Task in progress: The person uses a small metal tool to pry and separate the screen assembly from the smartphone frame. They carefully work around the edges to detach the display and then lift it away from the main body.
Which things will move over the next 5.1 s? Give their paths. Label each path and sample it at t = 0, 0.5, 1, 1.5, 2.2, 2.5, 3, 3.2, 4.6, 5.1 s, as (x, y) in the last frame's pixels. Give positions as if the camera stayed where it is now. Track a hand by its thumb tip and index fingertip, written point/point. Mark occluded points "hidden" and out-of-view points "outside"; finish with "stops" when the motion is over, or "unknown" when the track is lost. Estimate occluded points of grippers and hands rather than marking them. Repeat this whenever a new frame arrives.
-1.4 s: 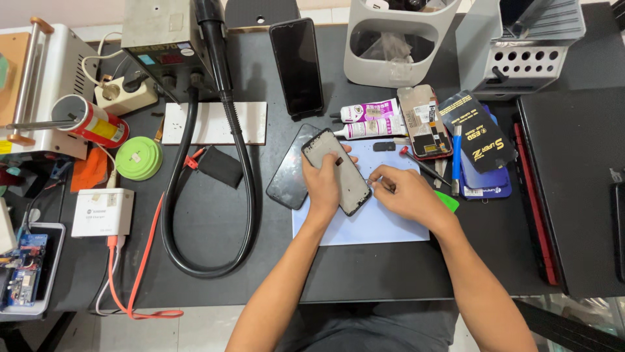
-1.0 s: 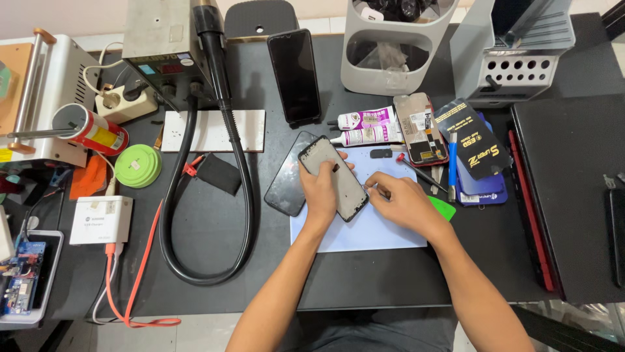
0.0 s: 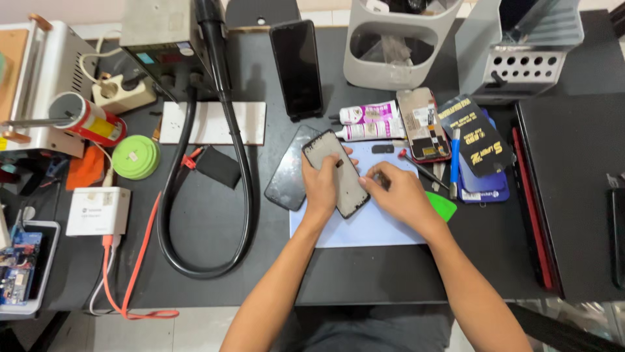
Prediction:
small metal tweezers: (378, 180) (384, 178) (391, 177) (397, 175) (385, 185) stops
right hand: (364, 182)/(373, 179) (361, 180)/(372, 186) (370, 177)/(373, 176) (388, 177)/(396, 166) (372, 193)/(373, 176) (374, 189)/(371, 171) stops

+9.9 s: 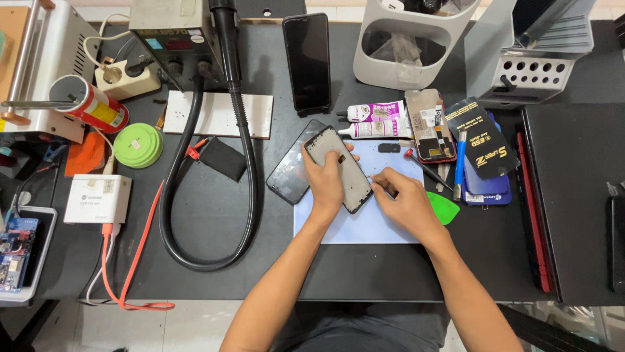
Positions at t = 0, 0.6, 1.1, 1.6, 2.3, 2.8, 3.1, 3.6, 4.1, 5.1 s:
small metal tweezers: (386, 189) (385, 189) (385, 188) (382, 188) (385, 187) (386, 191) (384, 188) (379, 186) (385, 187) (371, 175)

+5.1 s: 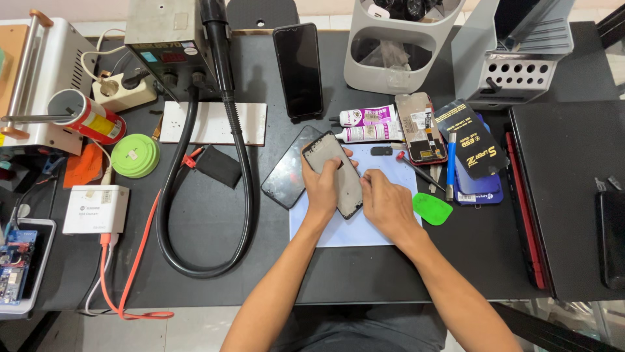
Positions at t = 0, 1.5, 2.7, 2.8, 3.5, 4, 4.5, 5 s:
smartphone frame with grey inner plate: (334, 175) (332, 173) (312, 166) (311, 165) (336, 176) stops
small metal tweezers: (366, 178) (386, 185) (407, 156) (406, 148) (390, 171) (389, 201) (378, 205) (380, 205)
small phone circuit board: hidden (354, 211) (375, 168) (374, 162) (371, 159) stops
left hand: (335, 160)/(327, 144) (326, 157)/(332, 144) (279, 145)/(312, 133) (278, 144)/(312, 132) (302, 143)/(350, 151) (304, 147)/(350, 155) (298, 153)/(339, 150) (300, 152)/(337, 148)
right hand: (362, 183)/(368, 177) (371, 181)/(372, 176) (383, 165)/(390, 155) (383, 154)/(391, 143) (372, 168)/(377, 161) (376, 198)/(378, 180) (370, 198)/(369, 186) (370, 197)/(368, 186)

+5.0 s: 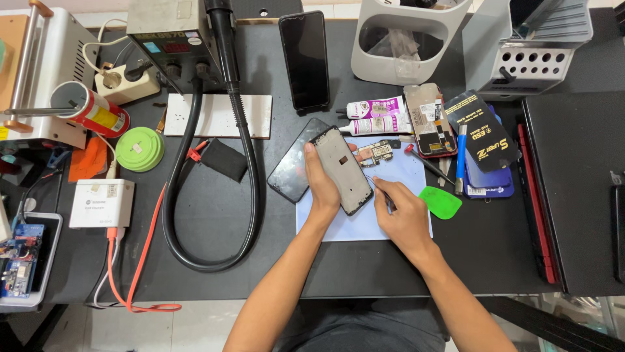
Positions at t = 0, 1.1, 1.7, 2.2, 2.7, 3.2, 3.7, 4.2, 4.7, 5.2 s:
small metal tweezers: (387, 198) (384, 201) (387, 193) (388, 184) (384, 188) (389, 188) (388, 188) (388, 187) (395, 181) (391, 184)
left hand: (305, 146)/(343, 140) (305, 146)/(333, 139) (309, 143)/(341, 139) (312, 143)/(348, 144) (313, 142)/(339, 141) (316, 142)/(339, 142) (317, 142)/(337, 141) (324, 141)/(338, 140) (333, 145)/(340, 141) (335, 145)/(340, 140)
right hand: (376, 191)/(374, 180) (377, 193)/(376, 182) (373, 184)/(375, 170) (376, 177)/(381, 167) (371, 185)/(372, 168) (371, 183)/(374, 171) (371, 184)/(374, 176) (370, 183)/(375, 176) (376, 174)/(380, 166) (373, 178)/(377, 171)

